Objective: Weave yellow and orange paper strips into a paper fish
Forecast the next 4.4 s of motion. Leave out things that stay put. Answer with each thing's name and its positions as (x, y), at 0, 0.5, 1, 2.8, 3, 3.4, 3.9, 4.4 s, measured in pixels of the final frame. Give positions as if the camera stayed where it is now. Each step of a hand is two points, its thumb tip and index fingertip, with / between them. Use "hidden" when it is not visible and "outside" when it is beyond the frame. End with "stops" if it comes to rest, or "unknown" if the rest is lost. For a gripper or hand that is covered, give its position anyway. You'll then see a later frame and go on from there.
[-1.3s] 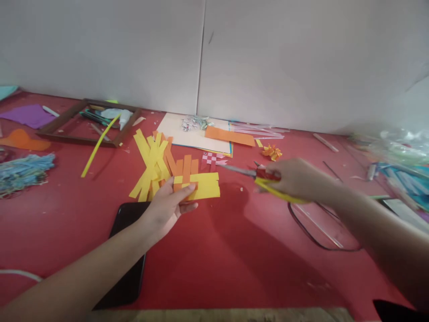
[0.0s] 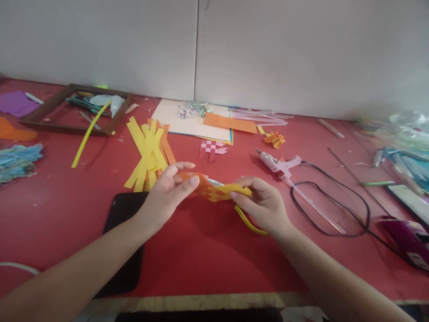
yellow and orange woven paper fish: (213, 190) (217, 200) (208, 190) (208, 219) stops
pink hot glue gun: (278, 165) (278, 165) (278, 165) (278, 165) (276, 166) (264, 186) (246, 218) (242, 215)
left hand: (198, 177)/(193, 168) (218, 235)/(220, 194) (199, 196)/(208, 202) (204, 207)/(202, 204) (203, 206)/(206, 196) (202, 202)/(208, 195) (201, 203)/(208, 184) (200, 204)/(208, 184)
right hand: (233, 193)/(235, 191) (236, 201)/(228, 203) (224, 208)/(215, 206) (277, 163)/(274, 154) (283, 168)/(275, 161) unknown

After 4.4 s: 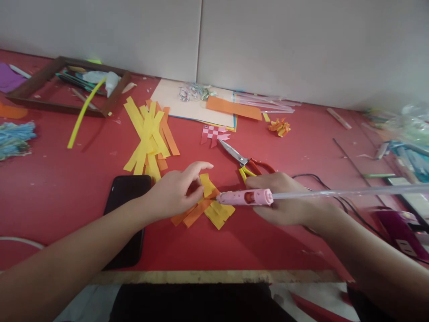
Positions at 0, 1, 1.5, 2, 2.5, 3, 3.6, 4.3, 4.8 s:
yellow and orange woven paper fish: (207, 202) (207, 202) (210, 203) (210, 203) (205, 204) (209, 205) (207, 198) (212, 192) (212, 193)
pink hot glue gun: (246, 198) (241, 199) (296, 162) (290, 160) stops
left hand: (200, 189)/(209, 169) (193, 190)/(210, 178) (204, 196)/(209, 199) (205, 196)/(204, 198) (205, 196)/(204, 192) (204, 192)/(205, 191) (206, 184)/(205, 175) (215, 183)/(211, 182) (214, 181)/(210, 177)
right hand: (253, 200)/(266, 201) (251, 194)/(260, 197) (313, 165)/(300, 158) (256, 202)/(238, 197) (215, 228)/(209, 207) (223, 230)/(214, 199) (216, 197)/(218, 175) (222, 184)/(228, 173) (222, 184)/(226, 175)

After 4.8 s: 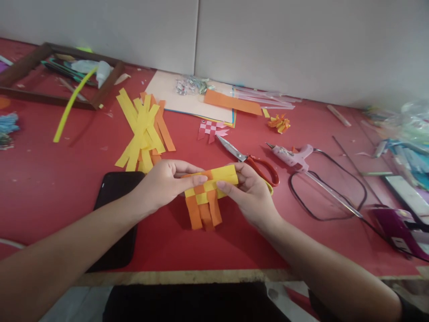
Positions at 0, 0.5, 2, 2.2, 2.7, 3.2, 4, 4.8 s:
yellow and orange woven paper fish: (208, 191) (214, 180) (212, 185) (212, 180) (209, 170) (211, 167) (209, 169) (203, 169)
left hand: (210, 178)/(206, 174) (210, 172)/(207, 165) (210, 185)/(208, 177) (207, 177)/(204, 168) (209, 177)/(206, 161) (205, 166)/(203, 174) (211, 184)/(204, 163) (209, 175)/(205, 159)
right hand: (219, 181)/(223, 172) (230, 173)/(236, 162) (219, 183)/(216, 174) (216, 192)/(216, 171) (223, 178)/(231, 162) (223, 176)/(231, 159) (224, 175)/(232, 157) (233, 171)/(235, 158)

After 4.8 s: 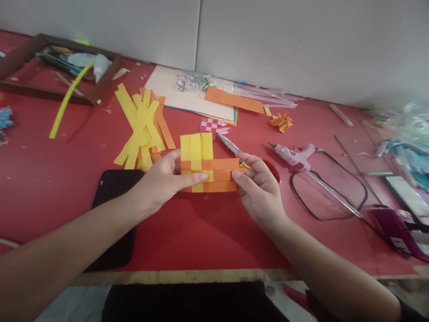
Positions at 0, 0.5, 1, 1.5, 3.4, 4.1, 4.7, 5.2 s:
yellow and orange woven paper fish: (204, 168) (204, 168) (209, 173) (207, 167) (202, 160) (198, 161) (200, 161) (201, 165)
pink hot glue gun: (293, 156) (293, 156) (293, 156) (287, 155) (266, 181) (280, 182) (302, 157) (302, 156)
left hand: (211, 173)/(206, 157) (210, 176)/(204, 159) (214, 183)/(210, 166) (209, 173)/(204, 164) (208, 172)/(202, 157) (206, 170)/(203, 152) (207, 168)/(201, 150) (210, 175)/(203, 157)
right hand: (235, 170)/(237, 157) (237, 171)/(240, 156) (231, 179)/(239, 158) (301, 158)/(285, 147) (256, 187)/(256, 185) (272, 183)/(270, 174) (301, 152)/(296, 144) (221, 176)/(227, 158)

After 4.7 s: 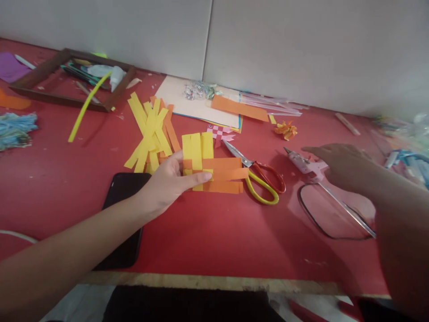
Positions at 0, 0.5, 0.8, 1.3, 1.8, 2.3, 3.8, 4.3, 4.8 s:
yellow and orange woven paper fish: (206, 167) (207, 171) (204, 172) (208, 185) (217, 202) (215, 200) (212, 196) (207, 199) (208, 203)
scissors with red and yellow handles: (252, 168) (252, 168) (252, 168) (252, 168) (252, 168) (252, 168) hidden (262, 201) (259, 203)
left hand: (213, 174)/(206, 156) (215, 181)/(209, 163) (217, 181)/(208, 158) (203, 161)/(193, 138) (216, 187)/(212, 161) (221, 195)/(213, 188) (213, 186)/(205, 187) (215, 186)/(210, 186) (216, 188)/(210, 187)
right hand: (305, 160)/(301, 152) (226, 182)/(231, 164) (226, 184)/(232, 168) (223, 192)/(229, 167) (223, 196)/(227, 170) (224, 189)/(227, 167) unknown

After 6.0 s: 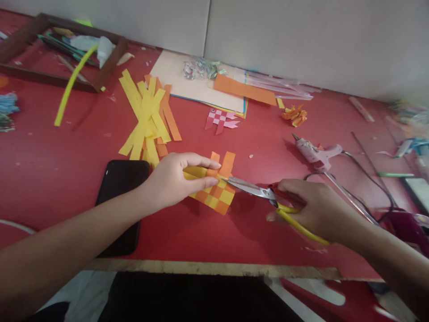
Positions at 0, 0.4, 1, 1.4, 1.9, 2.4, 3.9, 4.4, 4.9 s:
yellow and orange woven paper fish: (214, 190) (215, 186) (217, 187) (217, 188) (219, 188) (219, 188) (222, 187) (222, 170) (226, 168)
scissors with red and yellow handles: (270, 196) (274, 192) (273, 191) (275, 191) (274, 191) (275, 189) (282, 165) stops
short orange paper strip: hidden hidden (236, 160) (238, 159) (239, 160) (235, 162) (225, 148) (239, 133) (239, 133)
left hand: (220, 180)/(217, 168) (216, 179)/(218, 171) (216, 179)/(217, 169) (216, 179)/(218, 169) (218, 179)/(218, 169) (220, 180)/(218, 170) (220, 181)/(215, 145) (214, 166)/(209, 143) (217, 170)/(204, 148)
right hand: (265, 209)/(287, 203) (271, 201)/(282, 184) (270, 199)/(282, 183) (270, 198)/(284, 184) (270, 198)/(283, 185) (272, 195)/(285, 184) (215, 150)/(214, 135) (258, 113)/(252, 120) (231, 173)/(233, 153)

